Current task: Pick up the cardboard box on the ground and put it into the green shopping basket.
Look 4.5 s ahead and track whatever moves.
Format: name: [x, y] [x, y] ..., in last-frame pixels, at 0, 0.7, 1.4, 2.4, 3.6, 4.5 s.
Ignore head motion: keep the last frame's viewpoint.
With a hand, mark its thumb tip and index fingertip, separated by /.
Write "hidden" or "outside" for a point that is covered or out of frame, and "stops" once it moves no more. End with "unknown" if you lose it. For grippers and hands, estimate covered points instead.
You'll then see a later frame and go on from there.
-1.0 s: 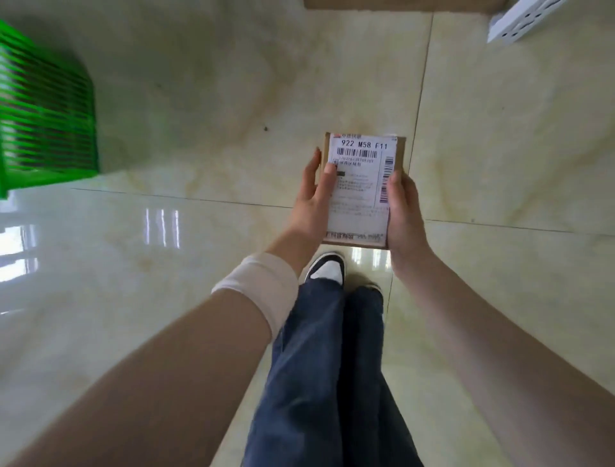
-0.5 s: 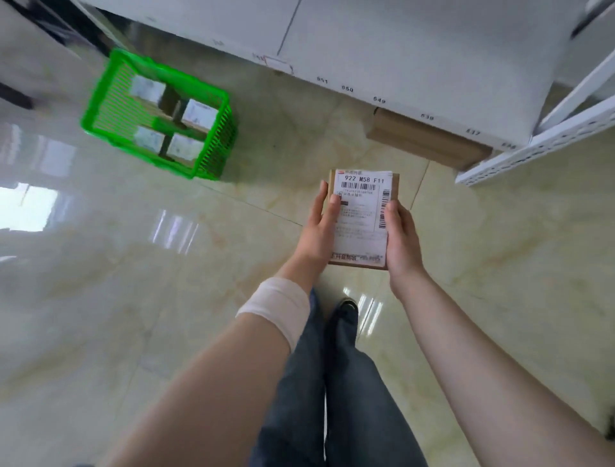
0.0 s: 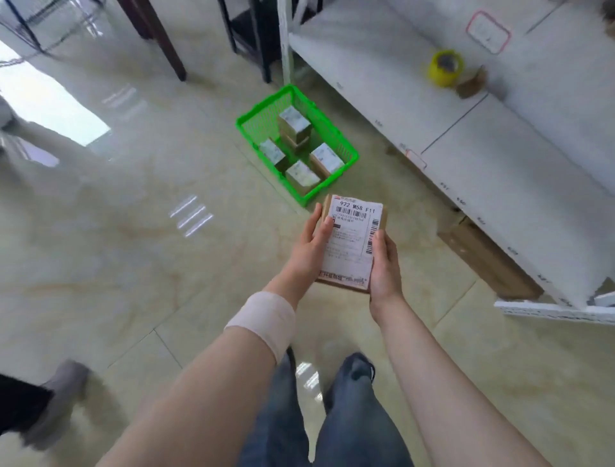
flat cardboard box with white shipping label: [351, 243] [236, 87] [198, 23] [279, 129] [277, 136] [272, 147]
left hand: [333, 219]/[323, 206] [210, 51]/[211, 56] outside [278, 116]/[279, 117] [276, 124]/[275, 127] [265, 136]/[265, 137]
right hand: [374, 231]/[367, 230] [250, 63]/[256, 80] [210, 7]/[220, 30] [282, 118]/[289, 130] [283, 130]/[297, 148] [281, 145]/[286, 151]

